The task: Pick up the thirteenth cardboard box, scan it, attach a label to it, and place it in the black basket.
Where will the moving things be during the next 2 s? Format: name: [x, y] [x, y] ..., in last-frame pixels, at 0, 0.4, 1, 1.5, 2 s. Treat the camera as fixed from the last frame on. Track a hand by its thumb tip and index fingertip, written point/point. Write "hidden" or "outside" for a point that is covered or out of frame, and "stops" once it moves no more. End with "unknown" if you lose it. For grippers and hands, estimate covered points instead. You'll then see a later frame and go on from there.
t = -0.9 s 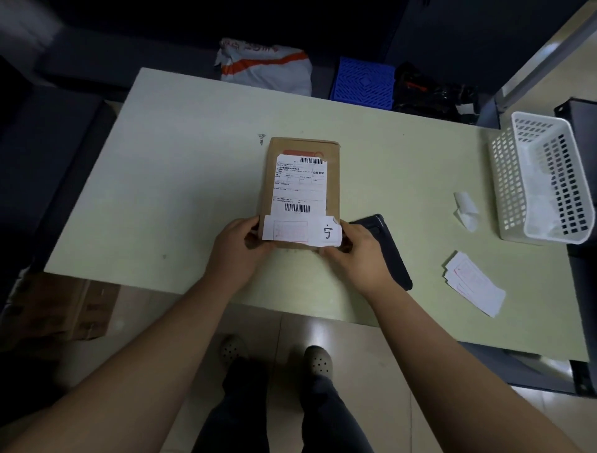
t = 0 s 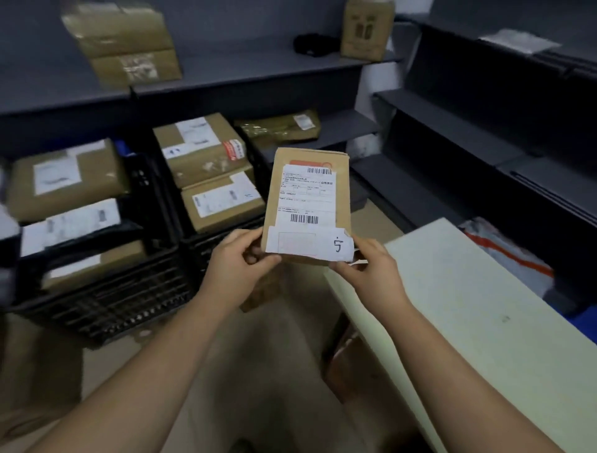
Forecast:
flat cardboard box with white labels: [308, 205] [223, 165] [229, 164] [208, 158] [209, 160]
left hand: [276, 257]/[270, 226] [200, 213]/[192, 188] [189, 155]/[175, 144] [173, 172]/[159, 176] [182, 179]/[169, 187]
right hand: [333, 262]/[337, 232] [245, 205]/[253, 183] [273, 178]/[267, 165] [253, 160]/[254, 167] [252, 150]/[242, 161]

